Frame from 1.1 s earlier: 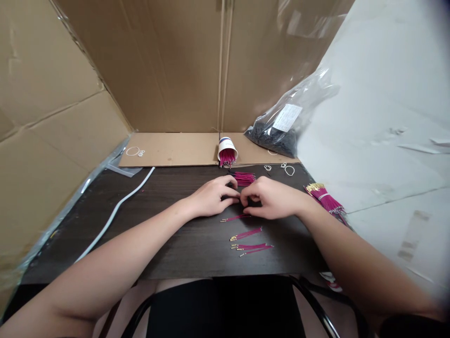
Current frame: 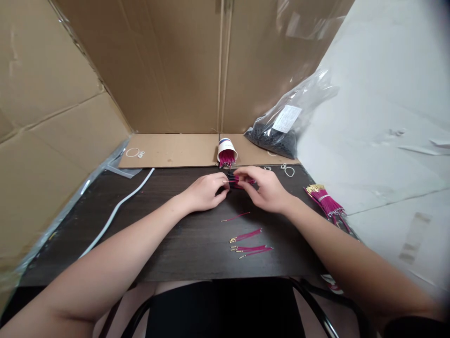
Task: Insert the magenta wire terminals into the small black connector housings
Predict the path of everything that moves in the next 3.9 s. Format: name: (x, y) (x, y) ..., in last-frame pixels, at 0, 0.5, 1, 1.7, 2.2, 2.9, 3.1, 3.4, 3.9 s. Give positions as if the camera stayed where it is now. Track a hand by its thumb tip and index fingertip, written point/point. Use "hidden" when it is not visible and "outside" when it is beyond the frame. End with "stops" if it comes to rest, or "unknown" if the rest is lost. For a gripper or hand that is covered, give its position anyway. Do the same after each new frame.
left hand: (227, 191)/(228, 192) (226, 181)/(226, 183) (227, 182)/(226, 183) (228, 183)/(227, 184) (228, 183)/(228, 184) (228, 183)/(227, 185) (228, 183)/(227, 185) (228, 184)/(227, 184) (224, 187)/(225, 186)
right hand: (242, 182)/(237, 181) (245, 178)/(242, 180) (246, 177)/(244, 180) (242, 178)/(238, 179) (241, 179)/(238, 180) (241, 180)/(238, 181) (241, 182)/(238, 182) (244, 184)/(241, 185) (245, 188)/(244, 189)

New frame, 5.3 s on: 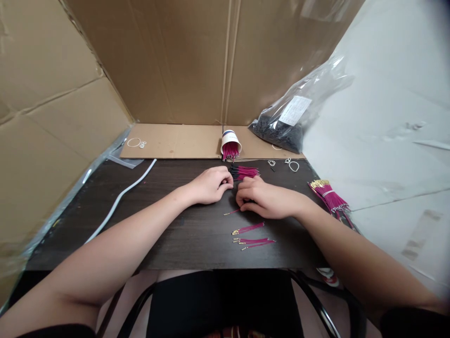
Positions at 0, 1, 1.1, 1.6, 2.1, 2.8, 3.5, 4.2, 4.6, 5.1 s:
magenta wire with brass terminal: (236, 211) (244, 171) (244, 171) (244, 173) stops
left hand: (231, 185)/(230, 187) (230, 173)/(230, 173) (230, 173)/(230, 174) (231, 175)/(231, 176) stops
right hand: (242, 207)/(244, 210) (252, 172)/(250, 174) (252, 172)/(250, 174) (253, 173)/(250, 175) (252, 171)/(250, 174) (248, 174)/(246, 176) stops

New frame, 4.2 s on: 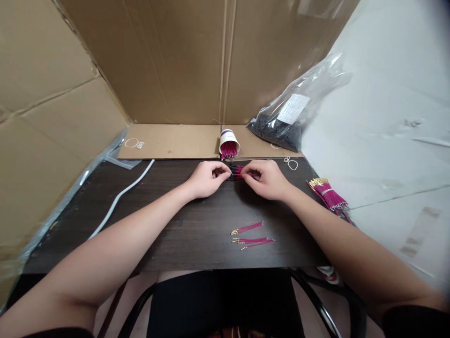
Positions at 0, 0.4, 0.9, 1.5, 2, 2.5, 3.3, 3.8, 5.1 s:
right hand: (246, 176)/(242, 178) (244, 175)/(242, 178) (246, 175)/(243, 177) (247, 172)/(243, 173) (250, 173)/(246, 173) (248, 175)/(245, 177) (253, 185)/(254, 186) (248, 190)/(250, 192) (246, 193)/(245, 188)

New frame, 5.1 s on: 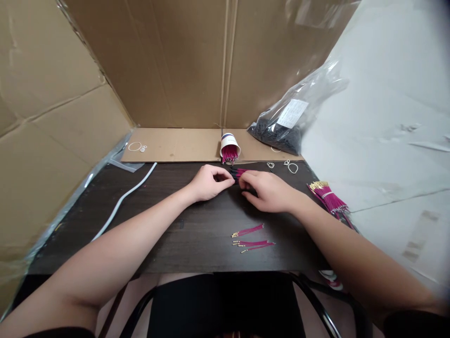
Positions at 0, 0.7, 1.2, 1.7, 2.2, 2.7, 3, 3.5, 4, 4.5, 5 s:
magenta wire with brass terminal: (249, 229) (241, 225) (240, 208) (245, 174) stops
right hand: (247, 196)/(245, 191) (251, 225)/(251, 226) (248, 211)/(247, 211) (251, 178)/(250, 182) (253, 176)/(250, 178) (252, 175)/(251, 178) (252, 175)/(251, 178) (248, 176)/(247, 179) (247, 176)/(246, 179) (248, 175)/(246, 177) (247, 172)/(245, 173)

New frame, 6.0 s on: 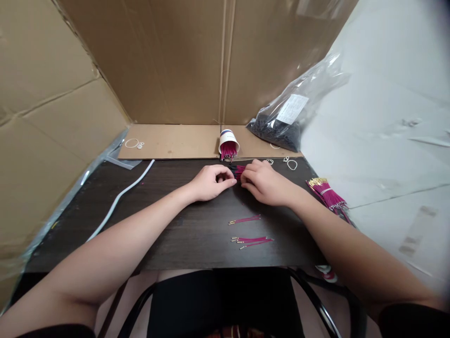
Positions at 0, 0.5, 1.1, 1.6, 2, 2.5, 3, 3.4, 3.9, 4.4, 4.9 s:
magenta wire with brass terminal: (245, 219) (245, 219) (245, 219) (239, 220) (234, 216) (232, 206) (239, 173) stops
small black connector housing: hidden (237, 183) (233, 180) (234, 176) (234, 175) (229, 173) (229, 167) (229, 167) (232, 170) (233, 172) (232, 168)
left hand: (236, 182)/(233, 183) (236, 184)/(234, 185) (234, 179)/(232, 183) (235, 178)/(234, 181) (235, 177)/(233, 179) (232, 176)/(228, 178) (231, 170)/(228, 171) (230, 169)/(228, 170) (234, 171)/(232, 172) (236, 174)/(234, 174) (227, 165)/(229, 166)
right hand: (243, 184)/(244, 185) (241, 183)/(242, 186) (246, 222)/(248, 216) (244, 221)/(250, 222) (237, 218)/(243, 217) (235, 208)/(240, 208) (242, 175)/(243, 178) (244, 173)/(245, 177) (243, 174)/(243, 178) (243, 175)/(244, 177) (244, 171)/(245, 174)

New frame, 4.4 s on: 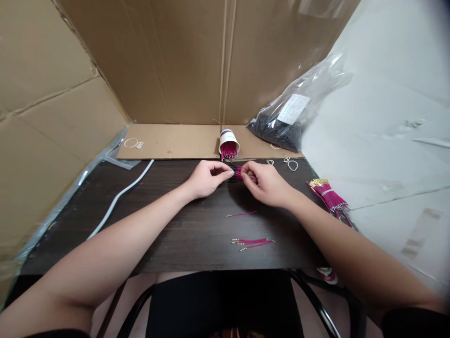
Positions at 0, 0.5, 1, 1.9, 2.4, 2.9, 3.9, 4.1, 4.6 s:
magenta wire with brass terminal: (241, 214) (241, 214) (241, 214) (241, 214) (241, 214) (241, 214) (233, 199) (239, 176) (240, 172)
small black connector housing: hidden hidden hidden hidden (237, 183) (232, 175) stops
left hand: (236, 174)/(234, 174) (227, 165)/(229, 166) (230, 169)/(229, 169) (232, 173)/(230, 173) (238, 187)/(236, 190) (234, 177)/(232, 177) (234, 176)/(231, 176) stops
right hand: (243, 176)/(244, 178) (245, 172)/(246, 175) (245, 171)/(245, 173) (259, 186)/(260, 189) (240, 185)/(238, 188) (238, 200)/(241, 196) (237, 197)/(236, 201) (242, 177)/(239, 178) (247, 172)/(246, 173)

